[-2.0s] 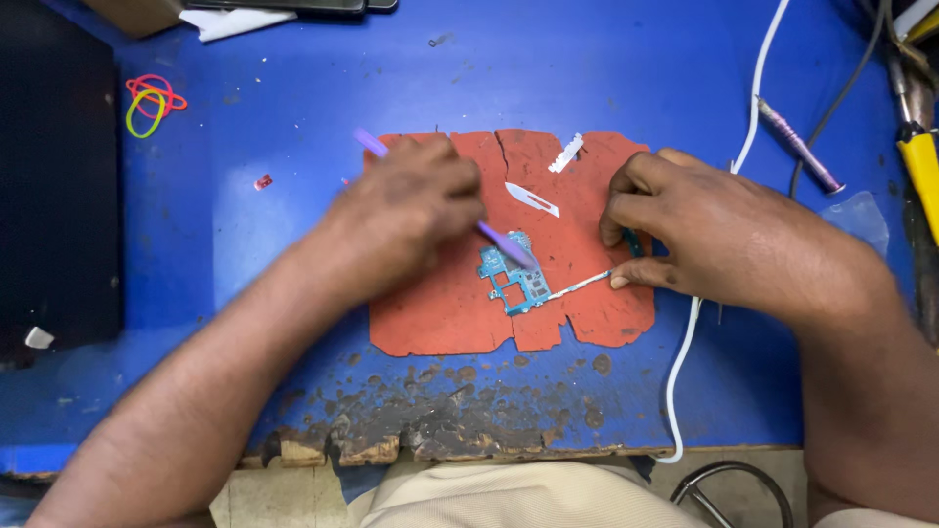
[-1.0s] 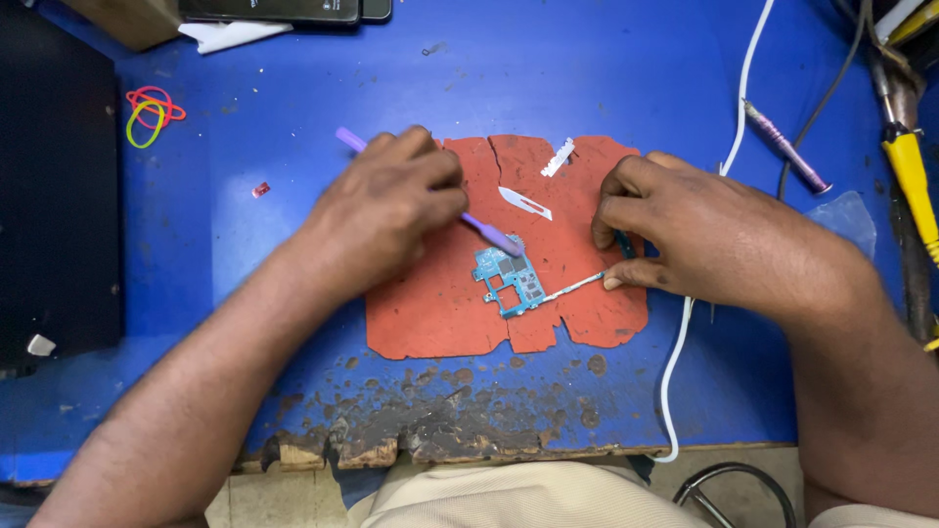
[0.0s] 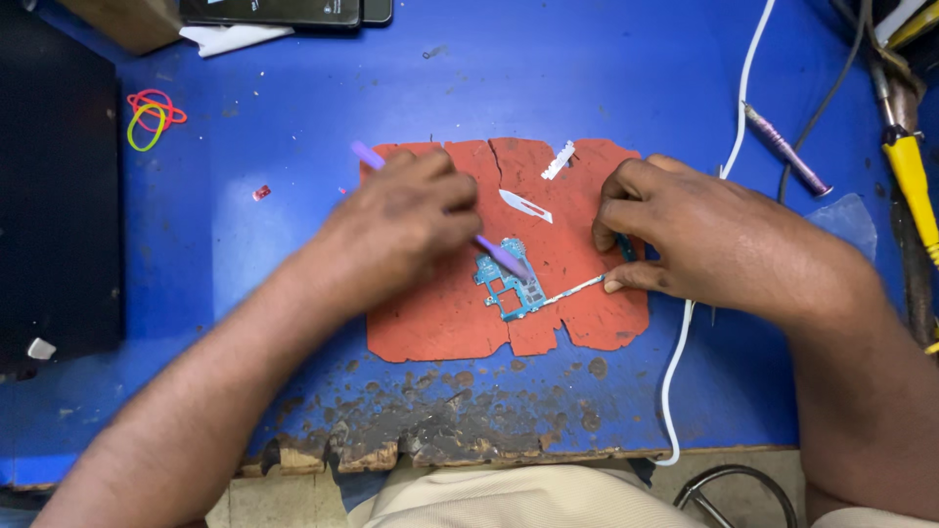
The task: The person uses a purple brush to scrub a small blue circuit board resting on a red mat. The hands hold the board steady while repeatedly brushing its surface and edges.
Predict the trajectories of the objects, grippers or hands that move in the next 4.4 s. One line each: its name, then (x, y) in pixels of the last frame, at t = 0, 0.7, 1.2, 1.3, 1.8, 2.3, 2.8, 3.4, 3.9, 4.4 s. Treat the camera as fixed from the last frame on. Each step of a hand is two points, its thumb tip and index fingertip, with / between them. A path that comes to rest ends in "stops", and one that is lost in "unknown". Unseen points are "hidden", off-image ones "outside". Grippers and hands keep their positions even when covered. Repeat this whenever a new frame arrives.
purple toothbrush: (442, 211) (467, 241) (441, 211) (461, 232) (453, 227) (457, 235) (445, 224) (473, 253) (436, 218) (461, 238)
left hand: (459, 241)/(473, 231) (474, 262)/(475, 255) (451, 252)/(464, 241) (466, 266)/(482, 254) (467, 266)/(483, 255) (466, 270)/(480, 258) (460, 261)/(476, 252) (446, 281)/(465, 264) (438, 248)/(455, 246) (451, 264)/(472, 255)

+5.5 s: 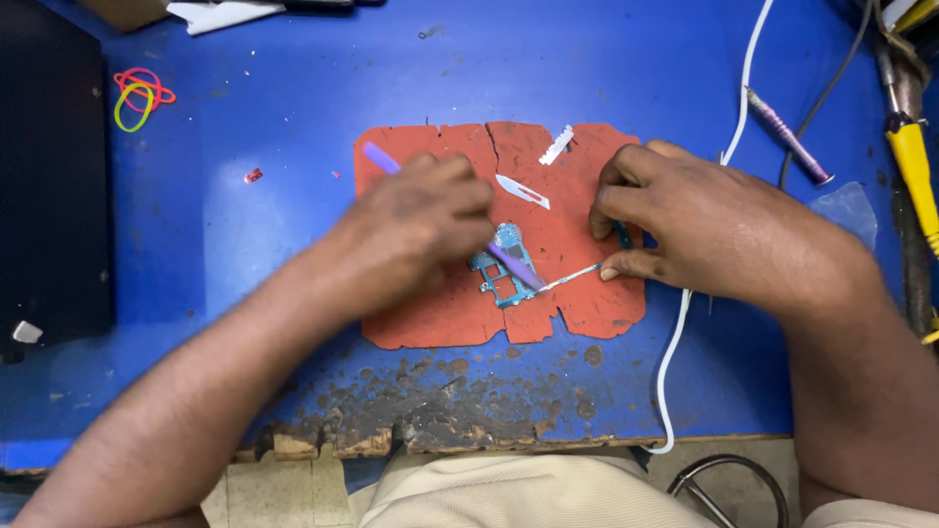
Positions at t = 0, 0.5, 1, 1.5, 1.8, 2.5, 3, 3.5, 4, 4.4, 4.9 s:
purple toothbrush: (455, 217) (435, 200) (446, 208) (440, 203) (430, 199) (430, 202) (411, 186) (435, 212) (428, 198) (436, 204) (451, 218)
left hand: (455, 259)/(477, 247) (442, 243)/(460, 236) (425, 231)/(452, 219) (421, 223)/(445, 219) (411, 229)/(444, 212) (415, 220)/(434, 217) (407, 219)/(431, 217) (423, 242)/(451, 228) (428, 236)/(454, 224) (432, 221)/(462, 220) (456, 249)/(464, 241)

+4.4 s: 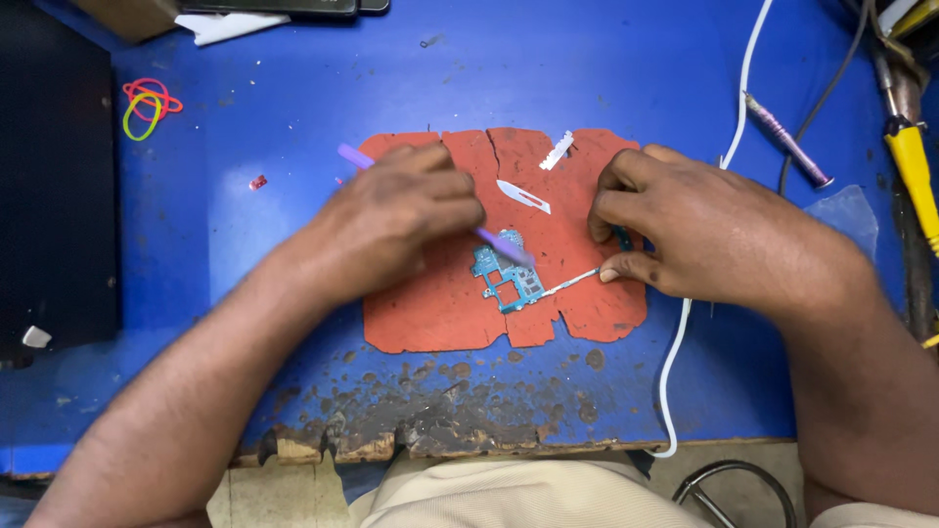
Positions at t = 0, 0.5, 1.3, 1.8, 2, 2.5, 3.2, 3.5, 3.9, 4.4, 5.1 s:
purple toothbrush: (437, 207) (452, 220) (430, 195) (468, 237) (435, 201) (466, 233) (450, 214) (444, 207) (465, 231) (444, 206) (444, 206)
left hand: (434, 223)/(464, 222) (457, 251)/(466, 243) (444, 238)/(463, 232) (472, 262)/(472, 257) (451, 245)/(465, 237) (467, 256)/(473, 254) (464, 251)/(480, 244) (456, 241)/(471, 240) (468, 249)/(479, 244) (449, 244)/(472, 238) (457, 240)/(473, 236)

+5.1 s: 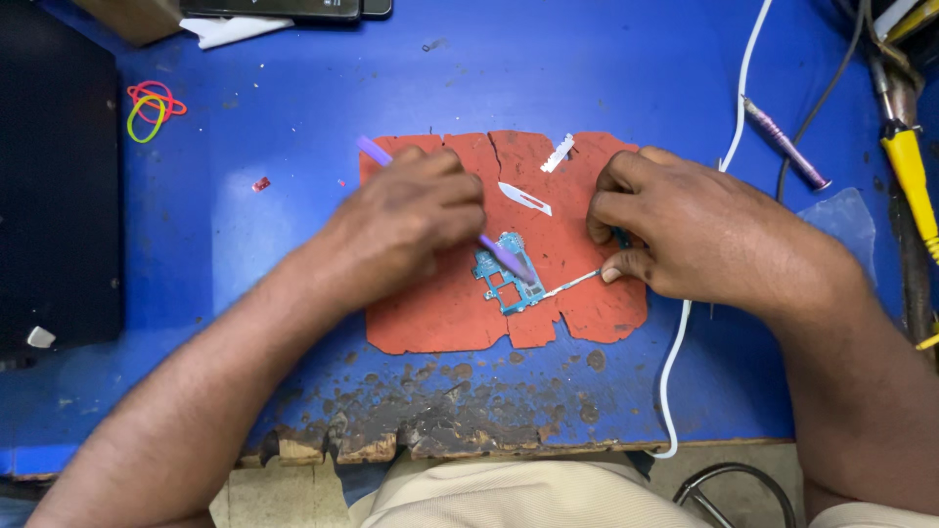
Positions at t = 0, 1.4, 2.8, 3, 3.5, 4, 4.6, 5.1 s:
purple toothbrush: (448, 210) (429, 191) (438, 202) (471, 241) (440, 201) (464, 230) (442, 202) (473, 236)
left hand: (460, 243)/(475, 239) (439, 225)/(462, 218) (456, 245)/(472, 236) (479, 271)/(472, 266) (458, 249)/(469, 240) (470, 258)/(476, 251) (461, 242)/(474, 236) (479, 257)/(477, 254)

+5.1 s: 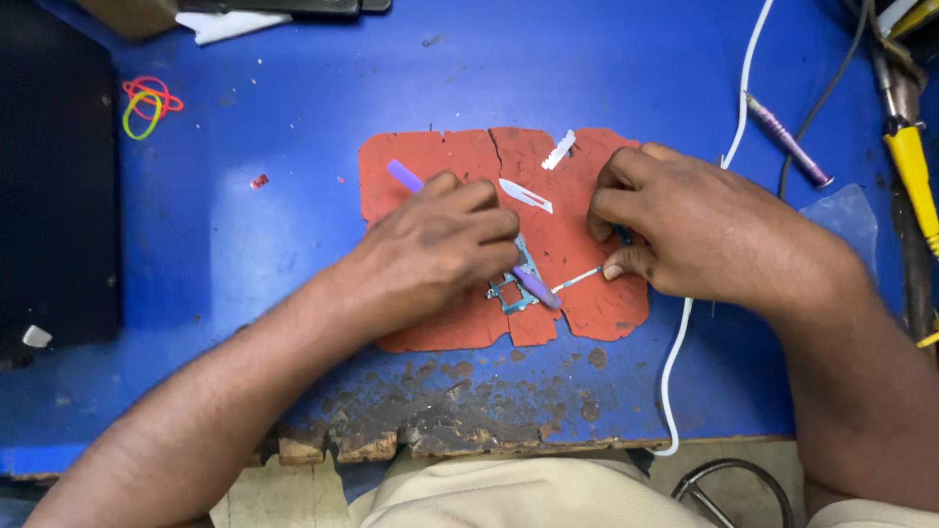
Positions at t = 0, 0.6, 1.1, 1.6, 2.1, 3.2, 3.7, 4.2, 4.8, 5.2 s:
purple toothbrush: (475, 236) (463, 221) (457, 220) (436, 192) (438, 204) (428, 186) (443, 204) stops
left hand: (481, 257)/(479, 254) (477, 261)/(491, 251) (474, 255)/(489, 245) (441, 227)/(463, 223) (432, 237)/(457, 228) (434, 212)/(462, 211) (441, 226)/(469, 219) (438, 238)/(463, 228) (447, 229)/(466, 230) (444, 241)/(470, 232)

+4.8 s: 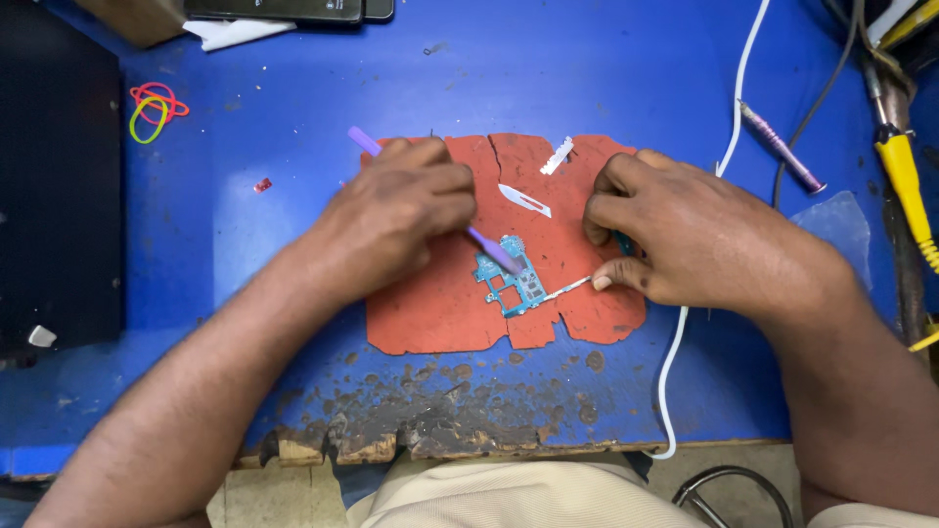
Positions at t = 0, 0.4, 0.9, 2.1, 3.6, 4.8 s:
purple toothbrush: (436, 201) (439, 199) (472, 240) (439, 201) (447, 204) (435, 198)
left hand: (445, 230)/(465, 231) (443, 242)/(468, 233) (475, 267)/(475, 264) (455, 240)/(468, 234) (456, 228)/(471, 226) (445, 228)/(463, 226)

